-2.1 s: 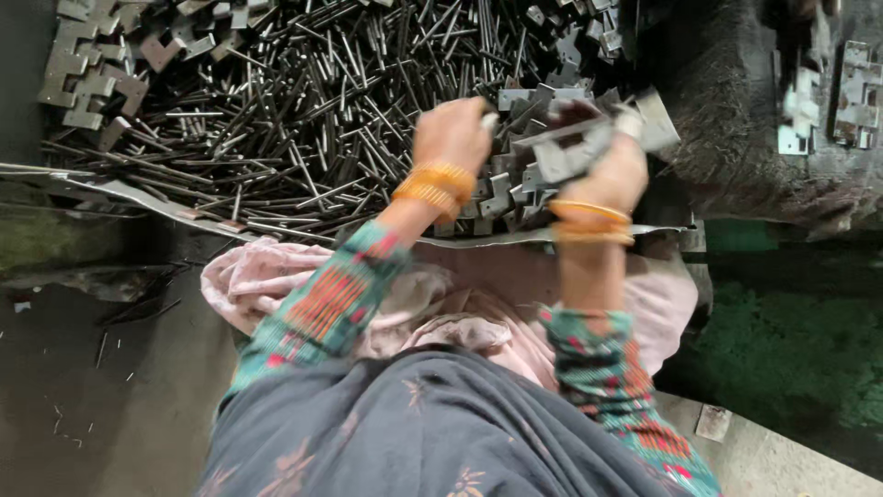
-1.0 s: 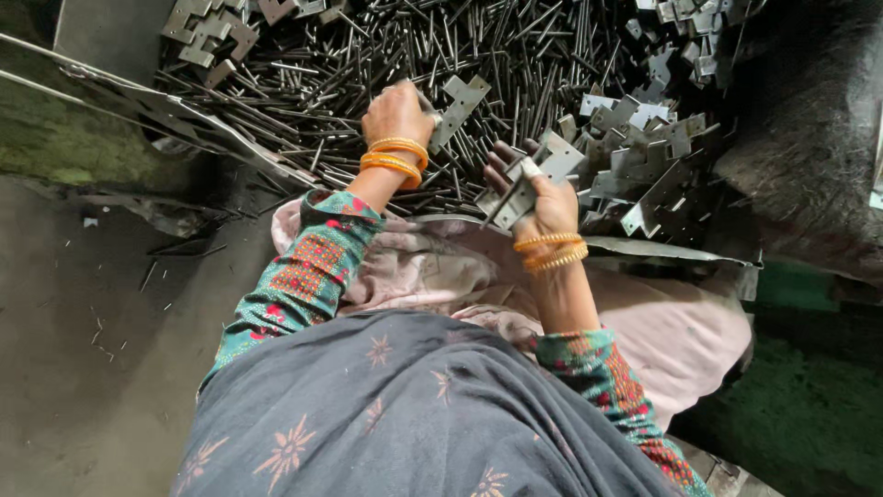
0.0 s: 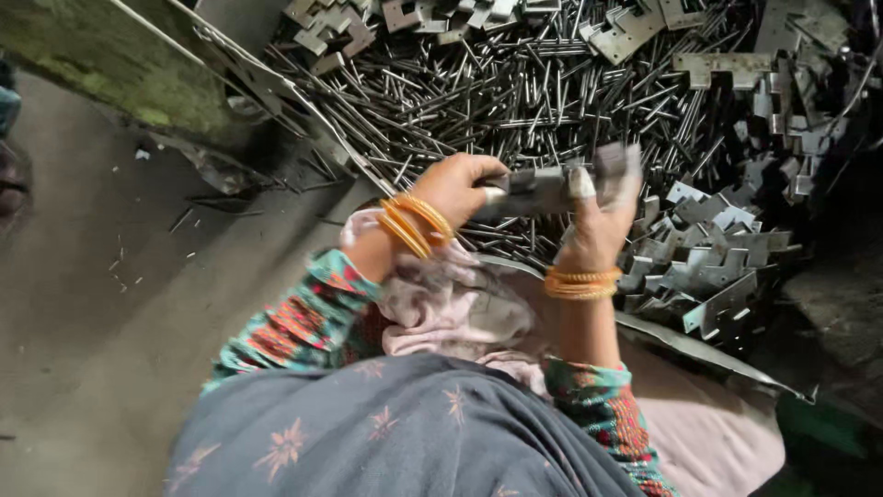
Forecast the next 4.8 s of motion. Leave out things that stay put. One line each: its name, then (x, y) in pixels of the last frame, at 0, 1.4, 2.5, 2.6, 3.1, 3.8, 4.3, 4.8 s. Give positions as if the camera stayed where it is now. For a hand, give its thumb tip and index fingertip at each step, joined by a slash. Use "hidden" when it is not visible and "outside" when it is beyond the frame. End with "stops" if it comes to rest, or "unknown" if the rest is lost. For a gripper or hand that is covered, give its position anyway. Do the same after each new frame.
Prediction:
notched metal hinge leaf: hidden (670, 204) (778, 315) (767, 326) (633, 248) (587, 251) outside hidden
notched metal hinge leaf: (711, 204) (711, 204) (711, 204) (736, 205) (568, 118) (578, 238) outside hidden
steel hinge pin: hidden hidden (758, 302) (745, 320) (618, 248) hidden hidden hidden
notched metal hinge leaf: hidden (512, 139) (512, 139) (512, 139) (512, 139) (512, 139) (482, 121) (619, 188)
left hand: (505, 205)/(517, 194) (647, 225)/(672, 186) (732, 187)/(732, 179) (716, 182)/(717, 177) (580, 154)/(576, 146) (545, 261)/(549, 249) (468, 160)/(452, 137) (549, 242)/(553, 226)
right hand: (572, 177)/(608, 145) (679, 240)/(716, 206) (825, 296)/(807, 277) (813, 316)/(799, 292) (644, 227)/(642, 210) (632, 236)/(678, 207) outside (678, 223)/(670, 215)

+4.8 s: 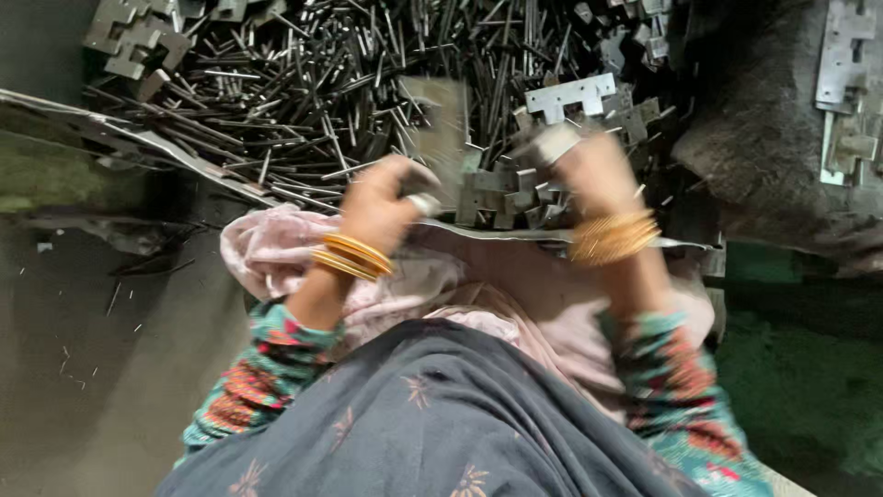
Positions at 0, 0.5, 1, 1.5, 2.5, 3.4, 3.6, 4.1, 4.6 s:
notched metal hinge leaf: (436, 138) (444, 87) (658, 193) (515, 216) (459, 232) hidden hidden hidden hidden
notched metal hinge leaf: (570, 97) (570, 97) (570, 97) (545, 139) (481, 217) hidden hidden hidden hidden
notched metal hinge leaf: hidden hidden hidden hidden hidden (292, 56) (353, 65) (442, 78) (660, 137)
left hand: (429, 207)/(428, 189) (388, 190)/(385, 178) (540, 110)/(540, 86) (519, 136)/(539, 134) (153, 10)/(148, 13) (258, 69)/(254, 67) (379, 158)/(369, 161) (313, 167)/(311, 152) (528, 113)/(517, 110)
right hand: (552, 146)/(546, 140) (467, 85)/(474, 88) (661, 176)/(646, 153) (573, 168)/(518, 156) (495, 241)/(500, 218) (800, 1)/outside (492, 191)/(506, 133) (460, 57)/(466, 67) (679, 109)/(660, 96)

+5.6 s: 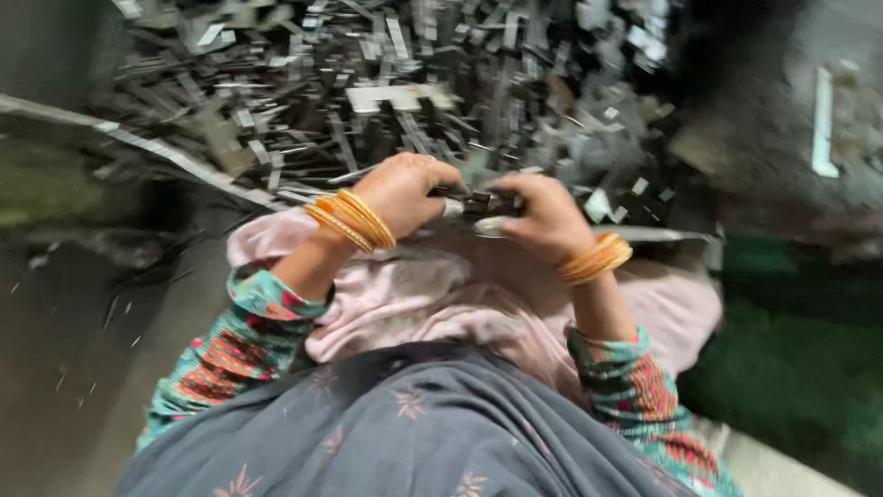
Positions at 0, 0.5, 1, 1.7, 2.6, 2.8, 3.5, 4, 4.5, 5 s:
notched metal hinge leaf: (400, 97) (368, 93) (427, 152) (630, 112) (418, 168) (358, 211) (812, 25) hidden hidden hidden
notched metal hinge leaf: hidden hidden hidden (539, 86) (418, 173) (365, 200) (807, 23) hidden hidden hidden
notched metal hinge leaf: (221, 138) (221, 138) (221, 138) (221, 138) (221, 138) (221, 138) (301, 114) (456, 159) (462, 40) (688, 138)
left hand: (439, 195)/(456, 183) (353, 70)/(350, 65) (402, 161)/(385, 149) (524, 68)/(508, 66) (404, 164)/(389, 149) (357, 208)/(360, 194) (256, 81)/(252, 60) (379, 152)/(365, 117) (340, 131)/(333, 116) (538, 107)/(516, 107)
right hand: (494, 200)/(497, 163) (828, 35)/(864, 32) (449, 138)/(429, 133) (656, 95)/(630, 82) (422, 144)/(410, 126) (369, 200)/(374, 149) (818, 20)/(859, 24) (446, 133)/(439, 133) (483, 56)/(485, 57) (724, 104)/(704, 101)

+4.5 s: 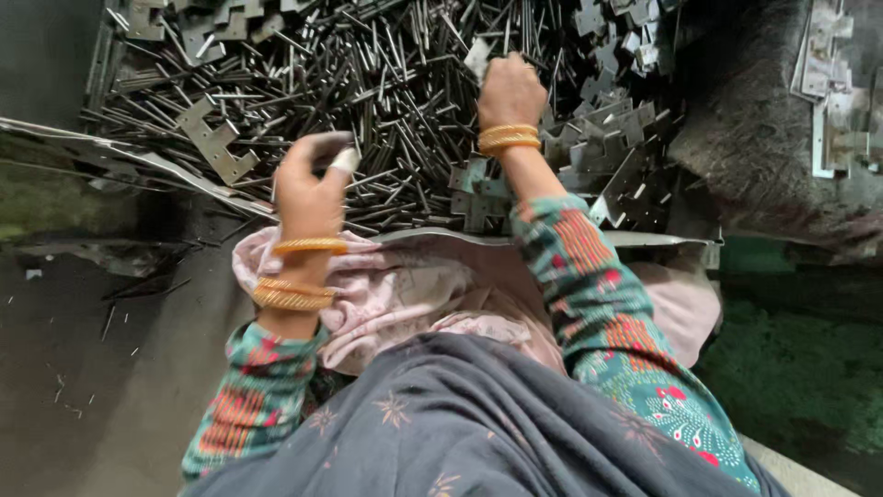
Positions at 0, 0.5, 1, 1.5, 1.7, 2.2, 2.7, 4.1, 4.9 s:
notched metal hinge leaf: (479, 58) (705, 163) (503, 185) (445, 176) (424, 215) (780, 66) hidden hidden hidden
steel hinge pin: hidden (677, 165) (490, 193) hidden hidden hidden hidden hidden hidden
notched metal hinge leaf: hidden (556, 132) (426, 140) (433, 184) (413, 213) (779, 60) hidden hidden hidden
notched metal hinge leaf: (215, 141) (215, 141) (215, 141) (215, 141) (215, 141) (227, 132) (450, 130) (497, 198) (381, 202)
notched metal hinge leaf: hidden hidden hidden (401, 126) (401, 126) (401, 126) (401, 126) (517, 148) (408, 185)
left hand: (356, 150)/(349, 135) (552, 127)/(530, 127) (421, 94)/(423, 86) (415, 188)/(407, 179) (393, 215)/(403, 202) (230, 123)/(169, 115) (402, 150)/(378, 133) (517, 128)/(526, 116) (378, 210)/(386, 190)
right hand: (499, 74)/(501, 76) (742, 131)/(721, 127) (504, 157)/(490, 143) (441, 159)/(435, 141) (427, 212)/(426, 175) (771, 88)/(804, 85) (533, 147)/(518, 141) (554, 130)/(498, 116) (421, 182)/(427, 140)

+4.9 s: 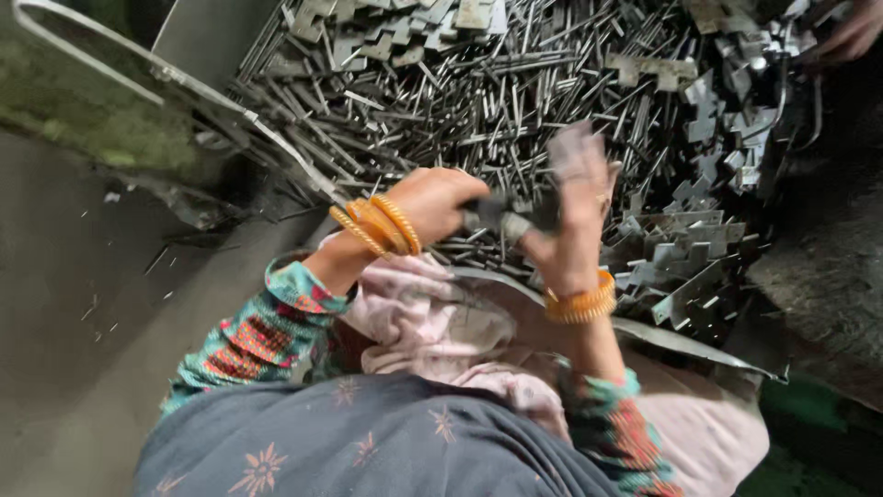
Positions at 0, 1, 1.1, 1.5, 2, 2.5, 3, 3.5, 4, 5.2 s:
notched metal hinge leaf: hidden hidden (472, 33) (426, 101) (581, 217) (600, 235) (761, 187) (562, 159) (650, 259) (567, 259)
left hand: (470, 221)/(482, 205) (463, 11)/(455, 11) (451, 30)/(446, 35) (411, 147)/(403, 155) (512, 262)/(514, 246) (558, 261)/(571, 240) (578, 223)/(561, 211) (418, 169)/(425, 144) (580, 180)/(580, 165) (497, 219)/(502, 209)
right hand: (521, 208)/(540, 172) outside unknown

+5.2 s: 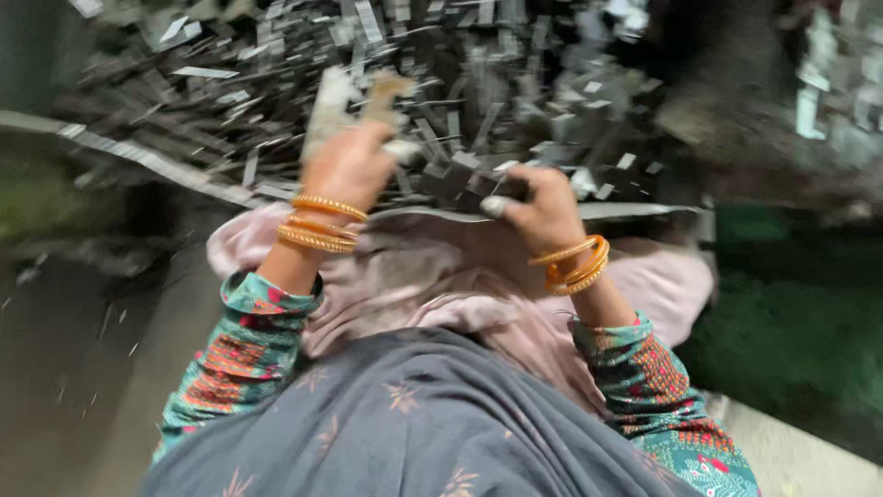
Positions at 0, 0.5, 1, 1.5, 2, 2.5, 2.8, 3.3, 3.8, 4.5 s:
notched metal hinge leaf: (476, 182) (827, 82) hidden hidden hidden hidden hidden hidden hidden hidden
pale metal hinge leaf: (328, 110) (328, 110) (328, 110) (328, 110) (328, 110) (328, 110) (328, 110) (341, 96) (419, 90) (397, 88)
rusty metal hinge leaf: (384, 99) (401, 95) (379, 109) (479, 79) (582, 89) (500, 147) (423, 166) (787, 41) hidden hidden
notched metal hinge leaf: hidden hidden hidden hidden (469, 153) (494, 139) (432, 158) (785, 36) hidden hidden
left hand: (392, 165)/(394, 153) (381, 138)/(352, 121) (379, 117)/(373, 102) (304, 131)/(296, 107) (454, 128)/(444, 119) (490, 129)/(475, 99) (406, 192)/(414, 183) (329, 126)/(303, 125) (391, 89)/(380, 85) (308, 105)/(306, 94)
right hand: (496, 201)/(503, 181) (804, 110)/(861, 112) unknown

